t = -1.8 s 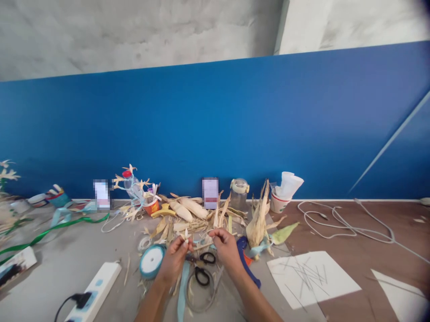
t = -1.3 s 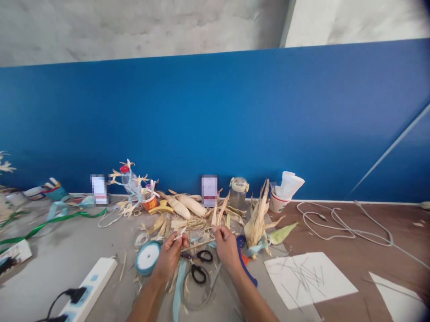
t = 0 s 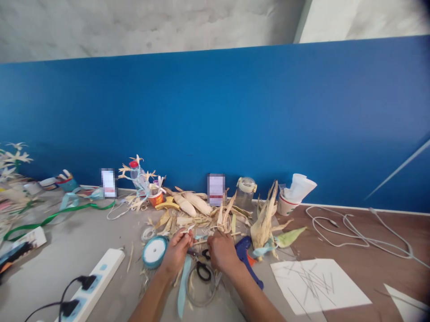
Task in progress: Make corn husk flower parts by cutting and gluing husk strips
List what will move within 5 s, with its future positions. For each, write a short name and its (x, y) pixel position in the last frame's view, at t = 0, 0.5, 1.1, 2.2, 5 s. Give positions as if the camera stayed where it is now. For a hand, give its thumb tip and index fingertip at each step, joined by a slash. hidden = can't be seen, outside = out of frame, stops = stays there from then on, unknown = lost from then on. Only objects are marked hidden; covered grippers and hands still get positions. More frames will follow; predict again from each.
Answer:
left hand: (191, 234)/(191, 238) (187, 231)/(187, 229) (190, 233)/(187, 232) (189, 233)/(189, 232) (194, 236)/(188, 245)
right hand: (212, 248)/(210, 248) (211, 245)/(208, 248) (197, 240)/(195, 242) (211, 235)/(207, 237) (217, 219)/(217, 222)

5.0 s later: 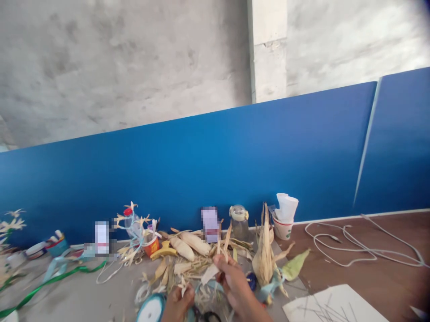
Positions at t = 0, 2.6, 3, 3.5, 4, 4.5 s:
black-handled scissors: (204, 316) (200, 313) (210, 284) (219, 273) (207, 294) (202, 291)
pale corn husk strip: (211, 271) (189, 272) (184, 266) (182, 268) (187, 269) (186, 269)
left hand: (192, 284)/(188, 300) (185, 277)/(179, 283) (178, 275)/(171, 287) (176, 274)/(170, 289) (183, 278)/(176, 290) (183, 278)/(174, 291)
right hand: (214, 258)/(216, 262) outside/(205, 321) (213, 300)/(210, 283) (216, 275)/(210, 278) (205, 301)/(202, 308) (198, 298)/(198, 304)

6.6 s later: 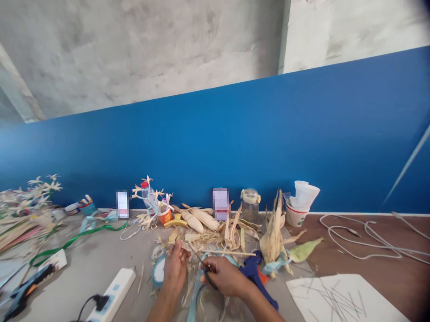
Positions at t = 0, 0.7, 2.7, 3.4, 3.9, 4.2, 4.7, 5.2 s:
black-handled scissors: (204, 266) (201, 263) (201, 267) (205, 265) (215, 249) (215, 249) (219, 244) (222, 241)
pale corn husk strip: (185, 245) (188, 243) (189, 244) (190, 243) (199, 250) (206, 255) (208, 251) (209, 251)
left hand: (183, 240)/(180, 248) (187, 240)/(186, 250) (188, 240)/(186, 251) (192, 242)/(187, 252) (198, 246)/(195, 253) (211, 256)/(210, 260) (206, 253)/(202, 259) (206, 254)/(208, 256)
right hand: (203, 280)/(204, 281) (201, 276)/(197, 274) (199, 280)/(200, 279) (199, 271)/(201, 272) (206, 253)/(211, 239) (206, 253)/(209, 239) (211, 245)/(214, 239) (213, 243)/(218, 237)

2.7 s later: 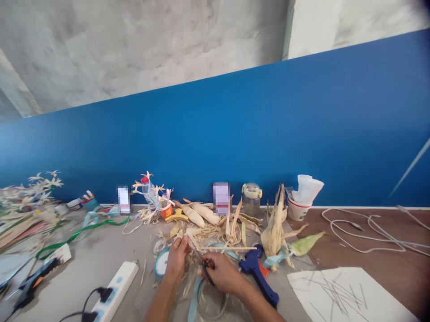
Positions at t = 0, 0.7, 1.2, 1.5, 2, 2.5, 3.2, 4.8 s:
black-handled scissors: (202, 260) (206, 258) (217, 243) (216, 243) (220, 239) (223, 236) (217, 244) (208, 256)
pale corn husk strip: (190, 239) (191, 238) (200, 244) (207, 249) (209, 245) (210, 245) (206, 245) (197, 242)
left hand: (189, 234)/(187, 245) (193, 236)/(188, 246) (199, 241)/(196, 247) (212, 251)/(211, 254) (207, 247)/(203, 253) (207, 248)/(210, 250) (203, 242)/(198, 250) (193, 237)/(188, 247)
right hand: (201, 273)/(201, 273) (200, 264)/(202, 266) (207, 248)/(212, 234) (207, 247)/(210, 233) (212, 240)/(215, 234) (214, 238)/(219, 231) (209, 248)/(210, 236) (206, 265)/(201, 258)

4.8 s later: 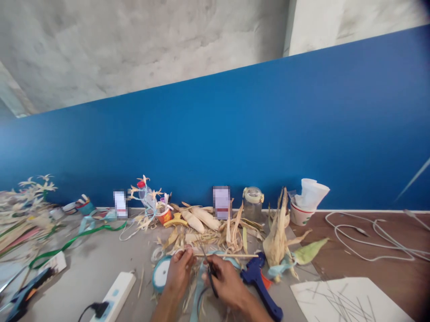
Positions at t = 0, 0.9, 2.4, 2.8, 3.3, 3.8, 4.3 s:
black-handled scissors: (208, 267) (216, 256) (220, 254) (210, 264) (215, 257) stops
pale corn husk strip: (197, 252) (205, 257) (201, 256) (198, 255) (204, 257) (204, 260) (205, 261)
left hand: (193, 247)/(187, 257) (203, 256)/(201, 259) (203, 253)/(200, 257) (197, 251)/(195, 256) (204, 254)/(201, 263) (209, 260)/(205, 265) (210, 262)/(205, 269)
right hand: (206, 277)/(201, 269) (208, 258)/(210, 247) (213, 256)/(214, 244) (207, 276)/(202, 262) (208, 262)/(210, 247) stops

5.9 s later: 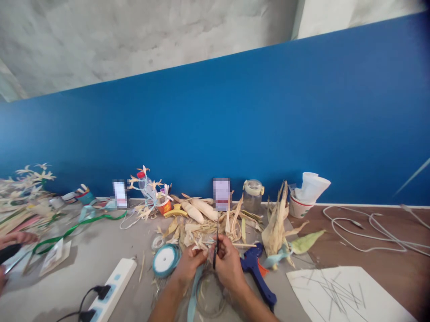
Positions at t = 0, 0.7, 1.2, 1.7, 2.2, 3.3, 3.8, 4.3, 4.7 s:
black-handled scissors: (216, 245) (228, 233) (216, 243) (217, 242) (204, 259) (216, 243) (222, 239) (217, 245) (210, 250)
pale corn husk strip: (206, 250) (204, 248) (206, 247) (207, 247) (190, 237) (206, 257) (210, 249) (204, 243) (192, 239)
left hand: (211, 250)/(212, 252) (207, 247)/(205, 253) (208, 245)/(208, 250) (208, 245)/(205, 249) (191, 235)/(186, 246) (211, 254)/(210, 257) (204, 247)/(204, 247) (201, 241)/(197, 244) (194, 236)/(189, 244)
right hand: (209, 247)/(210, 238) (223, 236)/(226, 225) (208, 245)/(210, 236) (211, 246)/(212, 235) (201, 265)/(199, 254) (207, 247)/(212, 238) (213, 239)/(218, 233) (209, 245)/(212, 236) (208, 258)/(205, 244)

